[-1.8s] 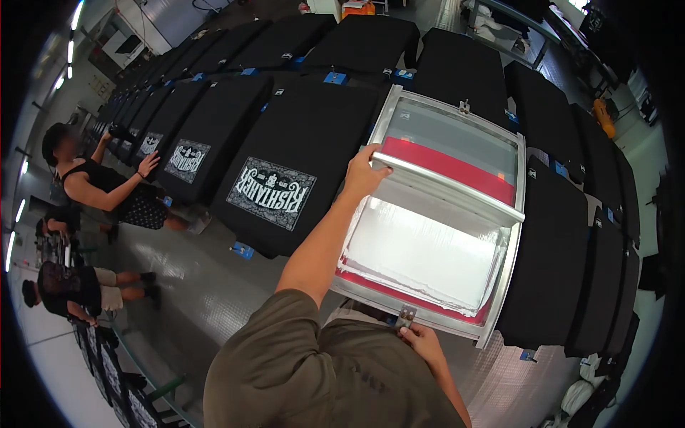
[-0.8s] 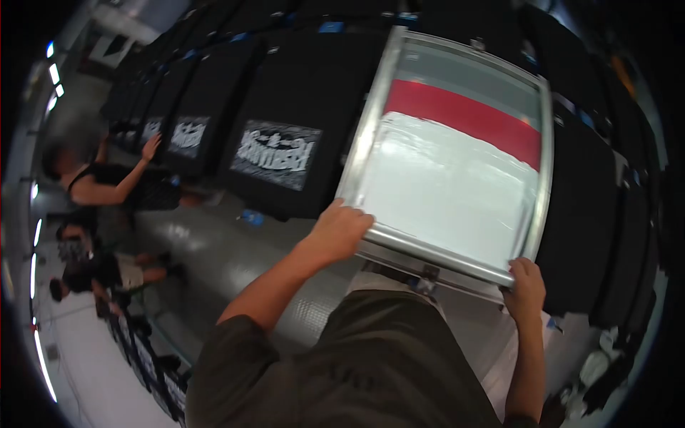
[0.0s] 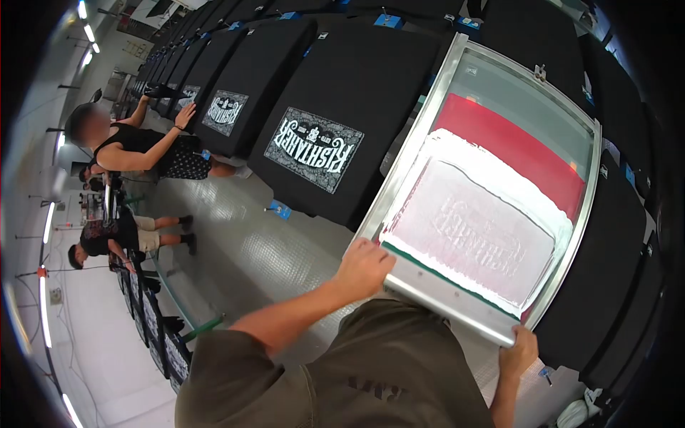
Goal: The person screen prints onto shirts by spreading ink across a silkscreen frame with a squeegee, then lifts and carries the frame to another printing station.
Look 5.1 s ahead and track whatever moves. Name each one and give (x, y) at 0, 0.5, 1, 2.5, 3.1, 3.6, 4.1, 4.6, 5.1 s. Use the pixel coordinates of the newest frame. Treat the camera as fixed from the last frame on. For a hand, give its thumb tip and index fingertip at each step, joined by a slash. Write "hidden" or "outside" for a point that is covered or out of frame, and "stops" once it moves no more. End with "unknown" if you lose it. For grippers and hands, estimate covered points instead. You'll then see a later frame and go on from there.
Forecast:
metal squeegee with green blade: (447, 302) (474, 267) (515, 192) (517, 214) (463, 301) (454, 298) (455, 295) (496, 236) (515, 195)
left hand: (384, 266)/(391, 262) (394, 222)/(405, 217) (438, 153)/(440, 144) (506, 204)/(518, 199) (448, 293)/(466, 288) (384, 253)/(389, 251) (381, 250)/(388, 249) (423, 197)/(422, 186) (441, 154)/(445, 151)
right hand: (514, 337)/(515, 329) (534, 312)/(537, 302) (563, 241)/(571, 227) (431, 317)/(429, 315) (486, 360)/(512, 344) (515, 327)/(512, 326) (513, 331)/(514, 321) (545, 283)/(551, 274) (564, 246)/(568, 234)

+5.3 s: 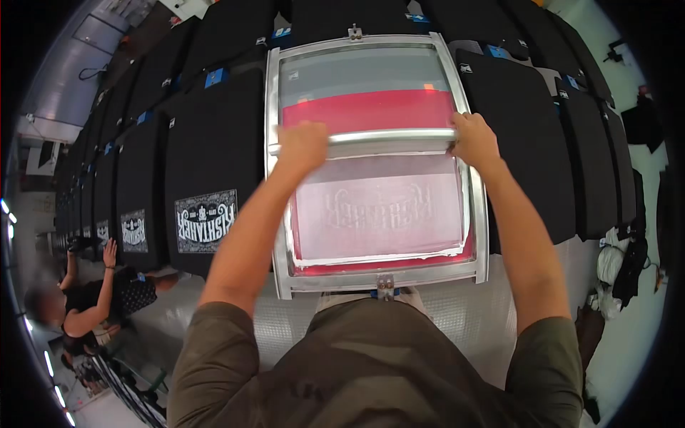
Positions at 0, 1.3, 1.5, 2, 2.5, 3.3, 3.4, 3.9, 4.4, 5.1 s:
aluminum silkscreen frame with red mesh: (375, 158) (372, 159) (377, 161) (383, 158) (440, 153) (524, 154) (522, 153) (522, 153) (515, 153) (514, 154)
metal squeegee with green blade: (372, 141) (388, 232) (384, 155) (372, 152) (412, 137) (532, 136) (537, 141) (545, 143) (538, 146) (556, 198)
left hand: (323, 149)/(323, 144) (373, 240)/(379, 222) (372, 160)/(377, 144) (273, 169)/(260, 150) (320, 149)/(314, 137) (494, 140)/(481, 132) (503, 144)/(488, 134) (508, 143)/(491, 140) (503, 147)/(485, 140) (507, 206)/(514, 195)
right hand: (455, 151)/(454, 126) (387, 304)/(385, 302) (388, 307)/(390, 304) (501, 231)/(504, 229) (535, 232)/(521, 238) (586, 207)/(576, 215) (584, 208)/(574, 214) (545, 270)/(540, 275) (542, 271)/(539, 273) (585, 199)/(583, 193)

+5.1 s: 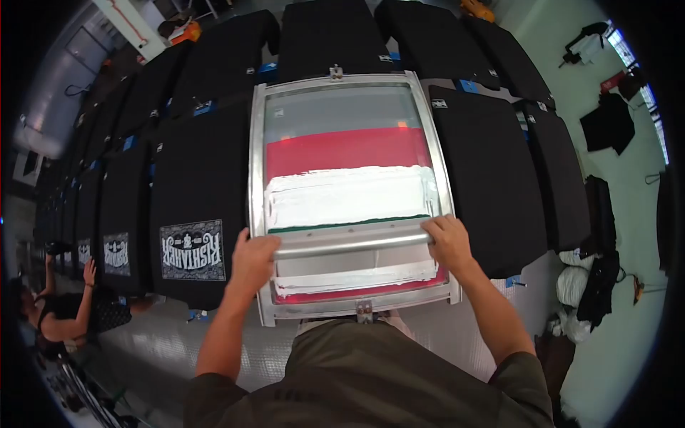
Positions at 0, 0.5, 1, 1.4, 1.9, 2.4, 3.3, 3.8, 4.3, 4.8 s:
metal squeegee with green blade: (353, 241) (362, 166) (382, 172) (424, 186) (343, 179) (341, 224) (406, 162) (352, 172) (351, 218) (345, 190)
left hand: (268, 254)/(277, 242) (275, 177)/(287, 165) (307, 127)/(323, 130) (384, 115)/(392, 120) (272, 98)/(283, 103) (262, 252)/(273, 235) (363, 96)/(375, 100) (279, 105)/(293, 105) (274, 240)/(284, 227) (265, 191)/(270, 183)
right hand: (434, 235)/(425, 227) (434, 163)/(431, 152) (444, 224)/(448, 210) (446, 262)/(457, 251) (392, 250)/(398, 236) (418, 210)/(411, 199) (439, 232)/(447, 219) (410, 242)/(416, 227) (427, 210)/(420, 198) (434, 194)/(423, 181)

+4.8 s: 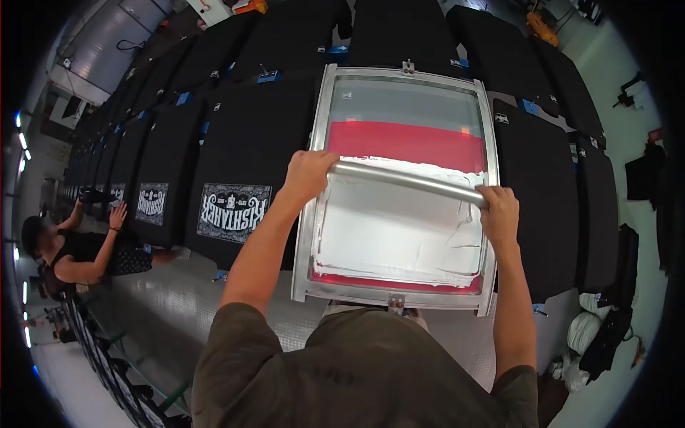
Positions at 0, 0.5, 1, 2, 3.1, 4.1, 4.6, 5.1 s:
metal squeegee with green blade: (407, 181) (399, 232) (412, 200) (396, 295) (413, 198) (401, 292) (412, 169) (427, 145)
left hand: (326, 165)/(333, 159) (314, 238)/(318, 237) (323, 190)/(335, 186) (316, 287)/(322, 281) (336, 199)/(334, 192) (320, 289)/(325, 282) (346, 168)/(343, 159) (417, 160)/(418, 142)
right hand: (488, 203)/(480, 188) (481, 226)/(470, 214) (494, 215)/(489, 200) (473, 298)/(470, 292) (479, 214)/(484, 202) (475, 294)/(474, 291) (478, 193)/(484, 173) (397, 320)/(398, 323)

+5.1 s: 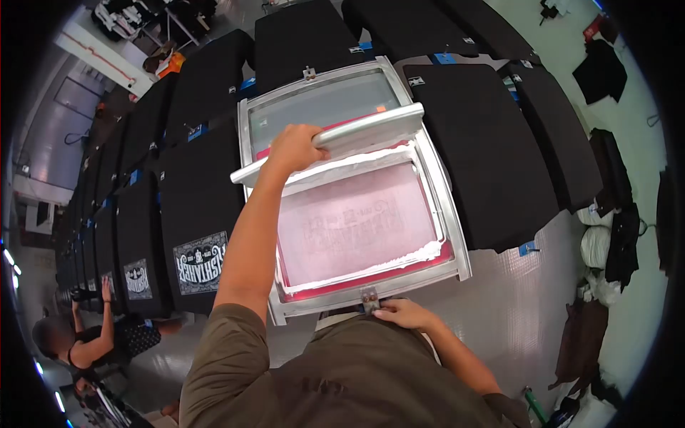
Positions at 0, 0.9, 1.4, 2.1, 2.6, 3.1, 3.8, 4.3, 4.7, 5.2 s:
aluminum silkscreen frame with red mesh: (346, 184) (344, 185) (344, 185) (367, 178) (490, 153) (482, 147) (486, 151) (493, 150) stops
metal squeegee with green blade: (332, 140) (364, 280) (329, 173) (354, 170) (495, 136) (494, 132) (497, 133) (506, 134) (524, 201) (535, 229)
left hand: (327, 158)/(323, 141) (348, 287)/(355, 274) (303, 185)/(306, 166) (271, 201)/(265, 191) (452, 150)/(439, 142) (457, 143)/(440, 142) (459, 144)/(440, 144) (461, 145)/(458, 126) (480, 225)/(486, 215) (487, 248)/(492, 240)
right hand: (377, 312)/(382, 314) (371, 312)/(373, 307) (390, 313)/(394, 306) (489, 228)/(481, 235) (571, 193)/(562, 203) (562, 181)/(556, 191) (529, 253)/(527, 257) (548, 154)/(549, 131) (556, 192)/(556, 188) (565, 212)/(565, 209)

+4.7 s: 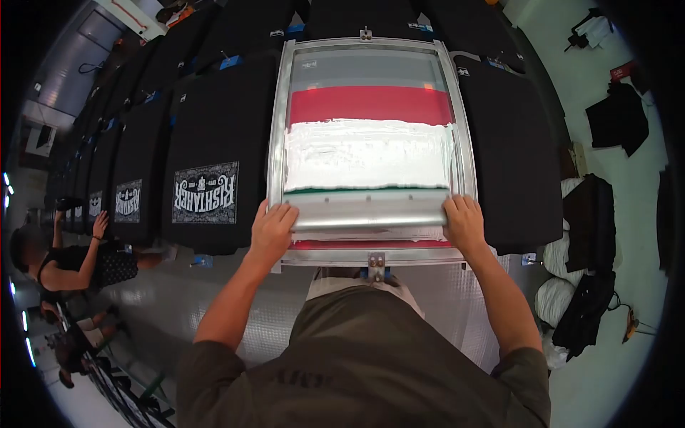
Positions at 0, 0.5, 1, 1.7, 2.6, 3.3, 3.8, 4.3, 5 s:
aluminum silkscreen frame with red mesh: (370, 144) (370, 144) (370, 144) (370, 144) (370, 144) (375, 148) (377, 145) (381, 144) (503, 165)
metal squeegee with green blade: (369, 212) (373, 251) (374, 210) (375, 238) (377, 115) (384, 208) (383, 168) (374, 133) (472, 134)
left hand: (287, 221)/(295, 212) (291, 248)/(295, 241) (287, 207)/(287, 206) (286, 234)/(291, 230) (369, 126)/(368, 112) (367, 210)/(375, 203) (371, 173)/(377, 156) (287, 136)/(274, 108) (408, 125)/(401, 117)
right hand: (452, 217)/(449, 210) (455, 248)/(451, 243) (463, 216)/(457, 207) (461, 239)/(456, 227) (436, 212)/(441, 219) (372, 277)/(370, 275) (375, 281)/(373, 281) (485, 218)/(494, 216) (555, 229)/(543, 235)

